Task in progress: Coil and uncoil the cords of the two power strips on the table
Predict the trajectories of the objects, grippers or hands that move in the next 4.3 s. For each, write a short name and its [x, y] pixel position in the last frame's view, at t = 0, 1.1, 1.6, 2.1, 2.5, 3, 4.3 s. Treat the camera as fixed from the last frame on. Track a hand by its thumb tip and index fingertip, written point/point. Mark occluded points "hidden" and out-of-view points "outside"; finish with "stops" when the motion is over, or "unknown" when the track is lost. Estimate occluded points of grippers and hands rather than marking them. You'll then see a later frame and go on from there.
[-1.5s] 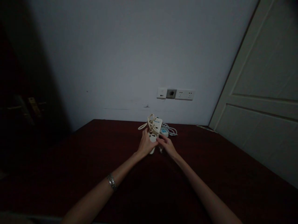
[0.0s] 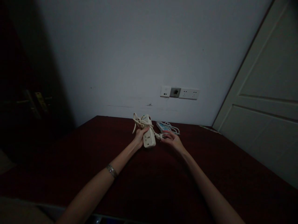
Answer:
cream power strip with cord: [148, 131] [152, 135] [153, 135] [154, 137] [155, 139] [153, 140] [152, 146]
left hand: [150, 128]/[150, 128] [155, 136]/[150, 128] [156, 137]/[152, 124] [157, 142]/[154, 129] [158, 137]/[154, 130] [156, 137]/[153, 132] [156, 139]/[156, 137]
right hand: [162, 141]/[163, 132] [157, 140]/[159, 129] [160, 140]/[160, 131] [160, 139]/[164, 138] [160, 139]/[166, 139] [162, 138]/[160, 136] [160, 143]/[155, 139]

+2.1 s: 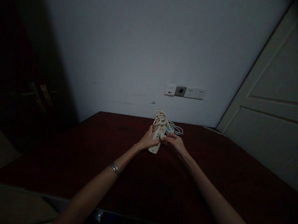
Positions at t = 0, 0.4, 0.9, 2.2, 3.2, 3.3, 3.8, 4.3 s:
cream power strip with cord: [157, 135] [159, 137] [157, 139] [155, 144] [152, 143] [152, 143] [151, 142] [144, 136]
left hand: [161, 141]/[158, 127] [162, 136]/[158, 128] [160, 136]/[156, 130] [159, 138]/[160, 136] [156, 136]/[157, 138] [154, 136]/[156, 138] [153, 138]/[157, 136] [146, 131]/[148, 131]
right hand: [164, 137]/[167, 137] [164, 138]/[170, 138] [166, 137]/[164, 135] [164, 142]/[159, 138] [173, 136]/[170, 133] [177, 134]/[174, 131] [196, 126]/[197, 128] [211, 129]/[214, 130]

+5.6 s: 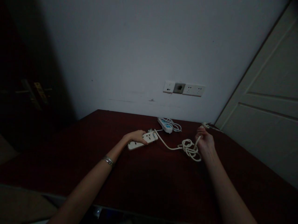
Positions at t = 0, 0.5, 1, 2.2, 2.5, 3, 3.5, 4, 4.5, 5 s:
left hand: [147, 145]/[146, 139] [146, 145]/[149, 137] [147, 144]/[151, 137] [176, 145]/[179, 119] [162, 122]/[166, 117] [154, 108]/[156, 102] [156, 115]/[164, 112] [155, 110]/[161, 108] [158, 111]/[161, 106] [161, 113]/[164, 109]
right hand: [201, 128]/[204, 129] [199, 128]/[202, 129] [197, 129]/[201, 129] [186, 100]/[187, 101] [189, 97]/[187, 98] [180, 100]/[185, 101] [179, 105]/[183, 104] [176, 106]/[180, 105] [173, 107]/[176, 107] [165, 111]/[168, 110]

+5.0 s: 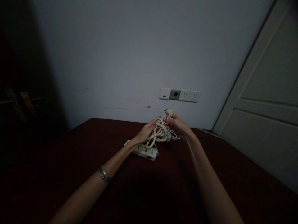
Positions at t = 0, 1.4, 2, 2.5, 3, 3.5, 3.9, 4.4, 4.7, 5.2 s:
left hand: [158, 123]/[161, 117] [157, 121]/[160, 125] [164, 133]/[170, 120] [158, 130]/[161, 125] [159, 129]/[156, 132] [160, 131]/[158, 132] [160, 132]/[159, 131] [159, 128]/[157, 128] [158, 127]/[157, 126] [155, 124]/[154, 123]
right hand: [162, 120]/[165, 118] [173, 113]/[170, 117] [172, 111]/[168, 116] [169, 112]/[166, 119] [169, 113]/[167, 120] [168, 115]/[167, 122] [163, 118]/[167, 129] [159, 122]/[166, 129] [159, 120]/[166, 128] [157, 119]/[157, 127]

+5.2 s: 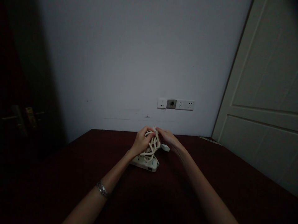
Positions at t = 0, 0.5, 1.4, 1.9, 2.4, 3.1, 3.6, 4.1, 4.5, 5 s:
left hand: [154, 134]/[153, 133] [155, 132]/[151, 128] [158, 135]/[154, 138] [154, 133]/[149, 137] [160, 144]/[153, 138] [155, 138]/[154, 132] [154, 133]/[150, 133] [151, 129]/[150, 129] [148, 128]/[146, 130] [149, 129]/[145, 131]
right hand: [156, 129]/[156, 137] [158, 125]/[155, 133] [157, 128]/[153, 136] [160, 125]/[156, 134] [162, 128]/[162, 128] [160, 128]/[160, 127] [152, 133]/[153, 133] [151, 133]/[149, 133] stops

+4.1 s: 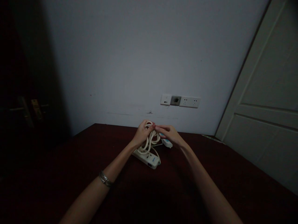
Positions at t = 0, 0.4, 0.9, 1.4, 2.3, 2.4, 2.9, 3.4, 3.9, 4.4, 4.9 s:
left hand: [155, 124]/[153, 125] [152, 123]/[149, 125] [152, 125]/[149, 126] [152, 125]/[151, 127] [151, 137]/[149, 140] [150, 136]/[149, 139] [152, 137]/[153, 136] [153, 139]/[154, 137] [155, 139]/[154, 135] [156, 139]/[154, 136] [152, 135]/[150, 133]
right hand: [155, 129]/[152, 128] [154, 129]/[151, 132] [155, 128]/[151, 130] [155, 128]/[153, 132] [153, 131]/[152, 133] [153, 132]/[151, 133] [156, 130]/[153, 132] [156, 132]/[155, 134] [160, 130]/[159, 133] [161, 131]/[158, 132] [157, 137]/[156, 134]

